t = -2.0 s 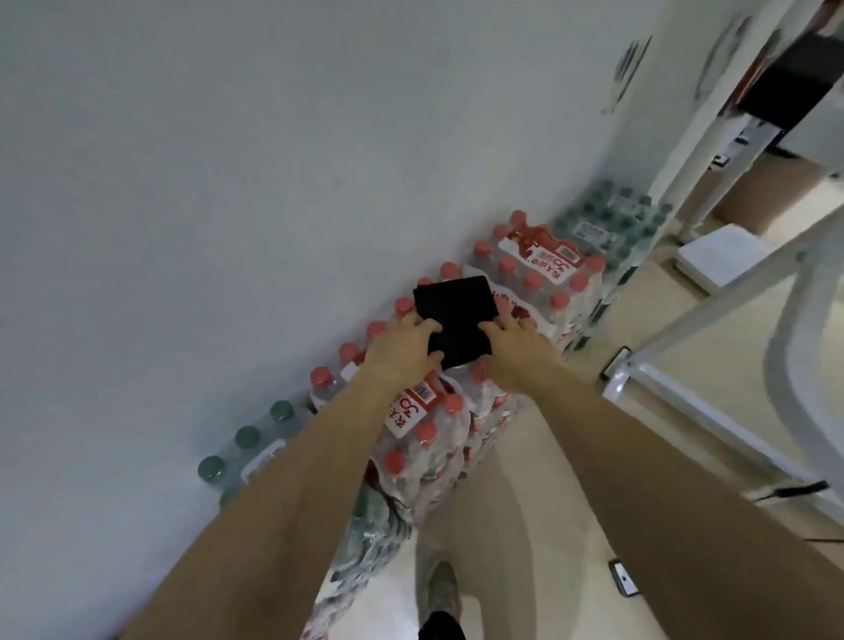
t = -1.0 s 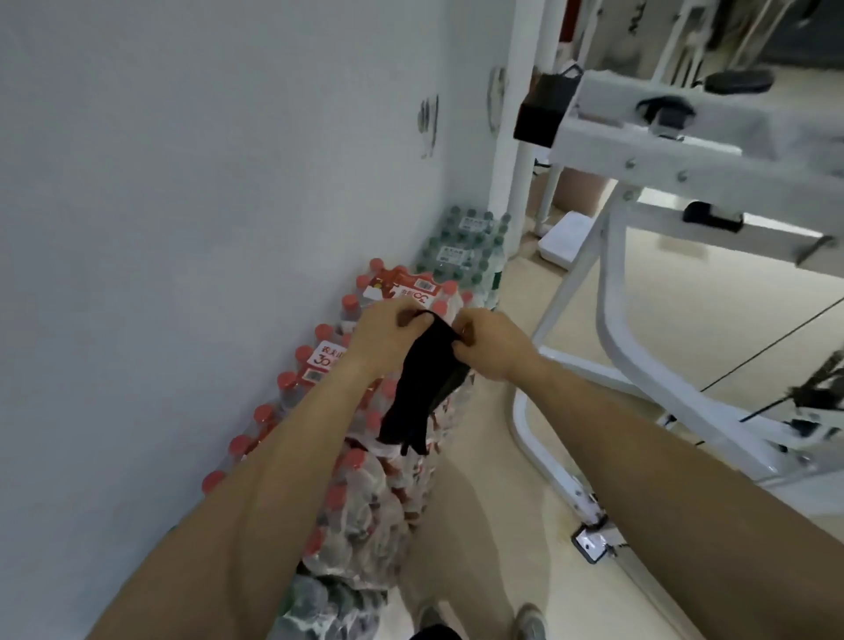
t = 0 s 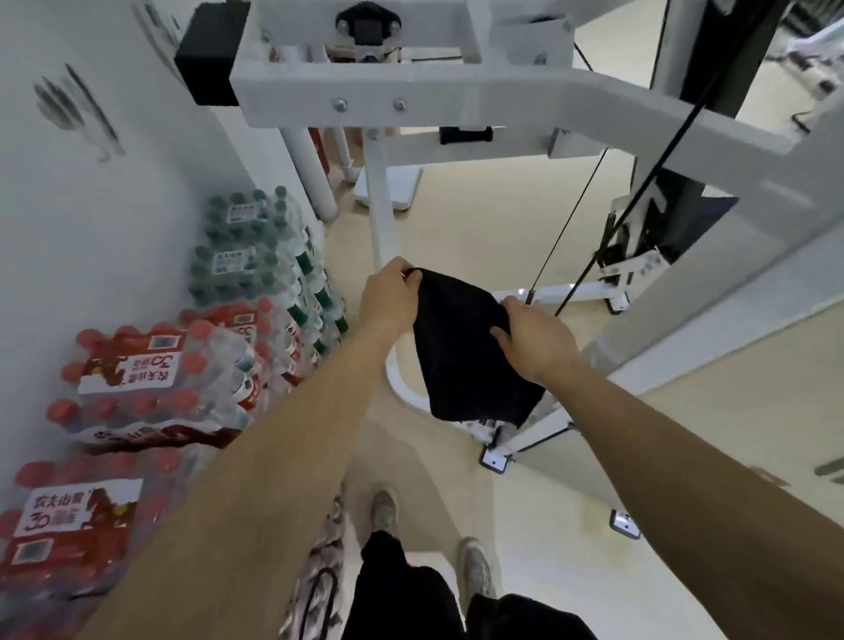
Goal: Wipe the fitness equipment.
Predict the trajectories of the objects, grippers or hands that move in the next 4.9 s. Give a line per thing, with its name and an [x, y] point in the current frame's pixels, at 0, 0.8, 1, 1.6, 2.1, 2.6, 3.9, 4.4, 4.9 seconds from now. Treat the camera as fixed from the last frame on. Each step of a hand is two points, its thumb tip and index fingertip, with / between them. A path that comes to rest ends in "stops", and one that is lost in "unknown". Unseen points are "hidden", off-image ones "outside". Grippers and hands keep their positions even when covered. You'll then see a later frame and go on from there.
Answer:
black towel: [464, 350] [482, 347] [511, 356] [482, 348] [447, 336] [422, 316] [391, 261] [389, 252] [384, 220]
left hand: [414, 268]/[413, 277] [475, 333]/[462, 334] [505, 342]/[489, 344] [474, 328]/[460, 334] [444, 315]/[434, 321] [413, 293]/[402, 267] [384, 248]/[371, 233] [381, 238]/[371, 226] [376, 203]/[368, 194]
right hand: [493, 326]/[506, 315] [484, 353]/[500, 340] [513, 363]/[529, 354] [488, 353]/[500, 341] [451, 340]/[466, 326] [421, 317]/[426, 309] [396, 244]/[391, 235] [392, 236]/[390, 221] [387, 200]/[381, 189]

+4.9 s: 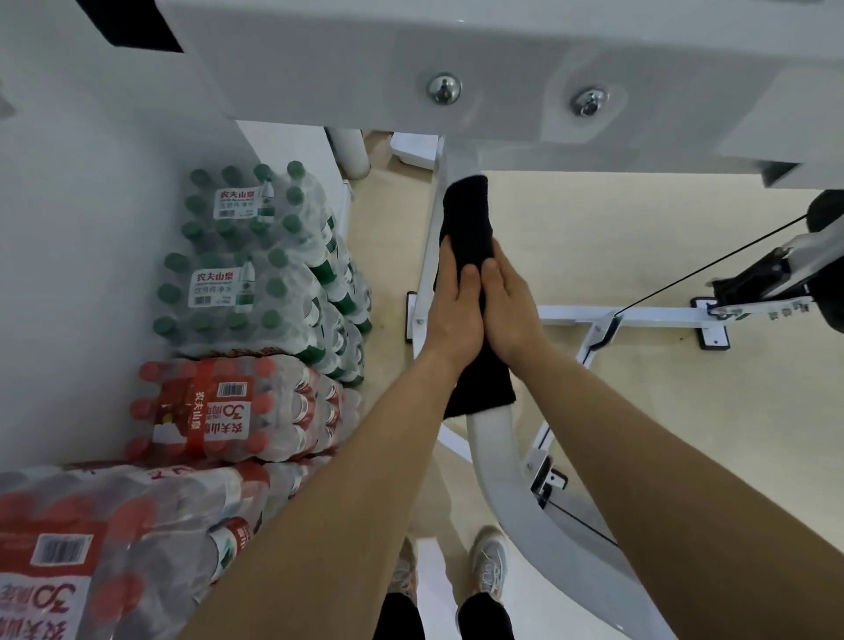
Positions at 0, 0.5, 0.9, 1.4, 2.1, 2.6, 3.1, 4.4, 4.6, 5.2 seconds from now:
black towel: [475, 293] [469, 235] [468, 236] [470, 254] [480, 340] [482, 354] [524, 504] [631, 597] [660, 611] [593, 561]
left hand: [467, 265]/[449, 236] [463, 168]/[457, 149] [462, 180]/[452, 170] [467, 210]/[443, 191] [474, 302]/[453, 277] [477, 314]/[450, 289] [504, 489]/[463, 441] [650, 579]/[623, 569] [699, 610]/[667, 600] [594, 544]/[569, 528]
right hand: [487, 262]/[475, 233] [476, 161]/[456, 195] [474, 176]/[459, 204] [484, 206]/[454, 229] [490, 300]/[468, 288] [494, 316]/[466, 319] [525, 488]/[506, 482] [699, 635]/[701, 616] outside/[741, 639] [631, 591]/[641, 577]

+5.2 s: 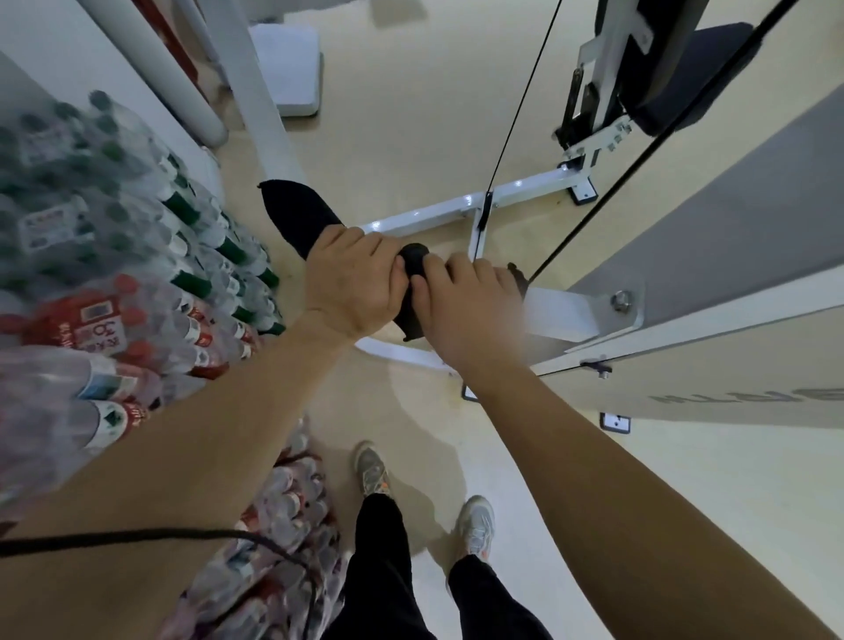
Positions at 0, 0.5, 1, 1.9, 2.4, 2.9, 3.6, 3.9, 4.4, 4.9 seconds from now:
black towel: [402, 271] [447, 284] [404, 311] [337, 426] [352, 411] [396, 373] [381, 353] [377, 350] [354, 326] [336, 290]
left hand: [392, 251]/[382, 259] [452, 281]/[442, 274] [384, 336]/[365, 342] [317, 432]/[309, 424] [356, 401]/[344, 394] [372, 379]/[370, 382] [362, 347]/[350, 352] [357, 342]/[346, 339] [336, 315]/[333, 308] [322, 277]/[321, 273]
right hand: [427, 272]/[448, 275] [480, 286]/[491, 279] [423, 314]/[416, 296] [369, 424]/[350, 420] [368, 393]/[369, 390] [394, 334]/[401, 331] [368, 339]/[373, 337] [368, 340]/[366, 338] [344, 314]/[345, 308] [329, 275]/[328, 272]

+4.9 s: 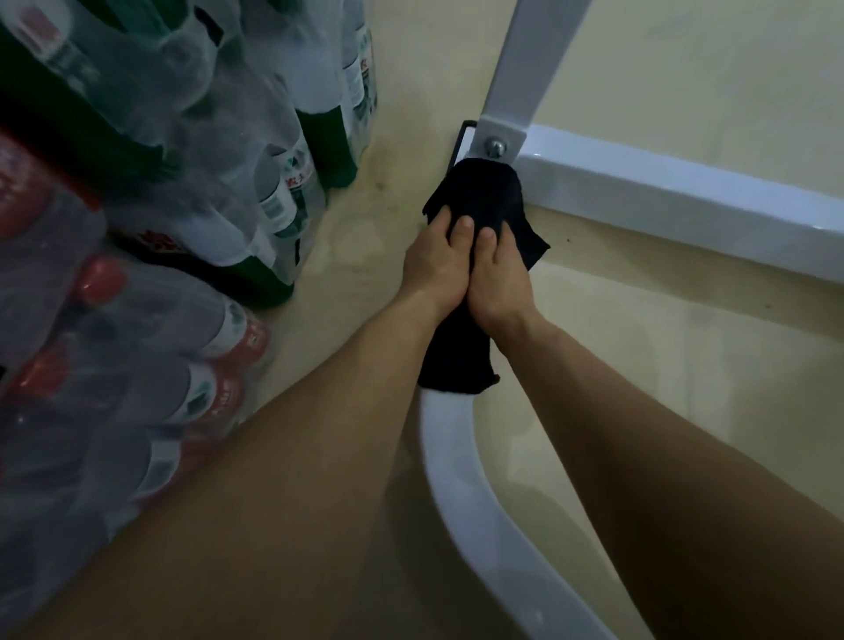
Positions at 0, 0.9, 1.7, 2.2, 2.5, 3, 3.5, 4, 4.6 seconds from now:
black towel: [471, 274] [481, 237] [478, 236] [460, 333] [463, 472] [460, 388] [497, 549] [474, 490] [539, 621]
left hand: [464, 217]/[463, 210] [476, 174]/[480, 183] [479, 160]/[484, 176] [444, 278]/[459, 294] [425, 419]/[438, 403] [434, 335]/[449, 342] [456, 492]/[428, 452] [431, 425]/[419, 393] [487, 556]/[421, 500]
right hand: [486, 223]/[482, 218] [494, 173]/[470, 211] [502, 166]/[483, 197] [477, 281]/[473, 282] [456, 421]/[445, 421] [462, 333]/[453, 355] [493, 514]/[502, 537] [464, 443]/[464, 476] [564, 586]/[561, 574]

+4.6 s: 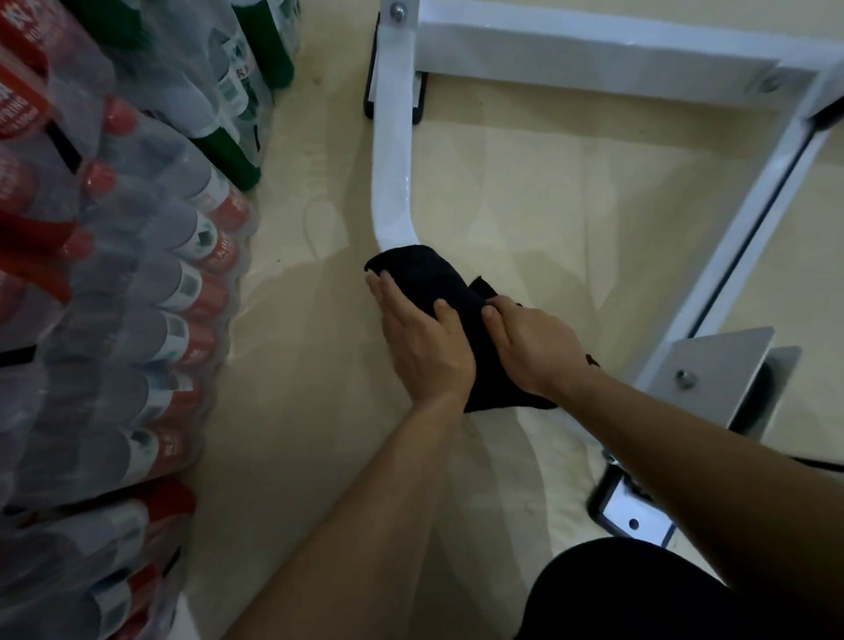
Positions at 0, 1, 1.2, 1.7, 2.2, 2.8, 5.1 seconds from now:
black towel: [473, 335] [465, 310] [463, 307] [511, 349] [441, 294] [439, 297] [491, 345]
left hand: [432, 298]/[382, 275] [464, 277]/[444, 283] [465, 275]/[443, 281] [505, 335]/[495, 314] [436, 261]/[423, 259] [431, 248]/[432, 240] [480, 324]/[427, 318]
right hand: [484, 304]/[489, 314] [459, 311]/[485, 316] [458, 308]/[481, 310] [511, 371]/[546, 330] [429, 303]/[462, 286] [436, 280]/[452, 289] [484, 300]/[464, 317]

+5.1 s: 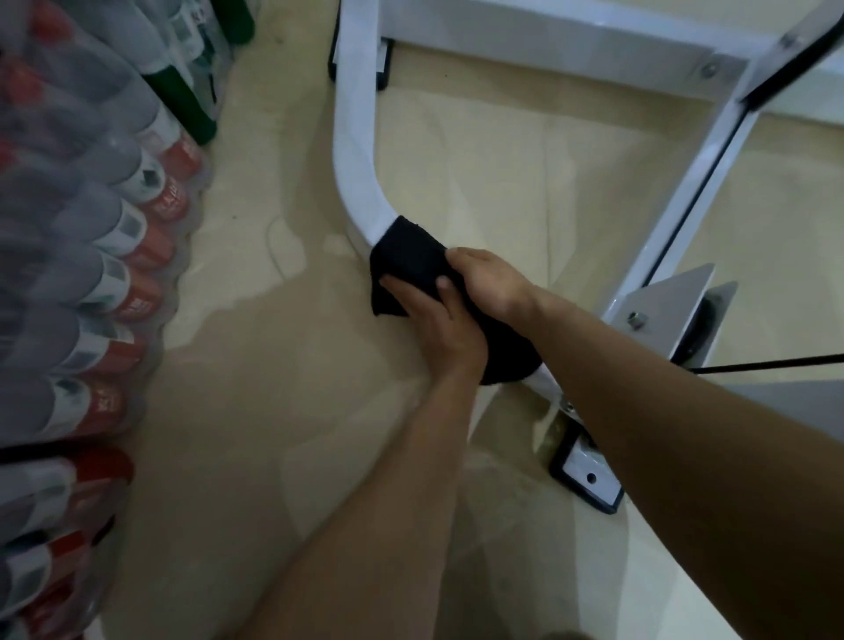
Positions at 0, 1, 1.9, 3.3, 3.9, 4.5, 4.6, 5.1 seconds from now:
black towel: [455, 298] [398, 257] [400, 269] hidden hidden hidden hidden hidden
left hand: [444, 276]/[391, 274] [373, 222]/[337, 207] [326, 240]/[329, 245] unknown
right hand: [447, 249]/[428, 270] [397, 216]/[399, 239] [386, 247]/[388, 185] unknown

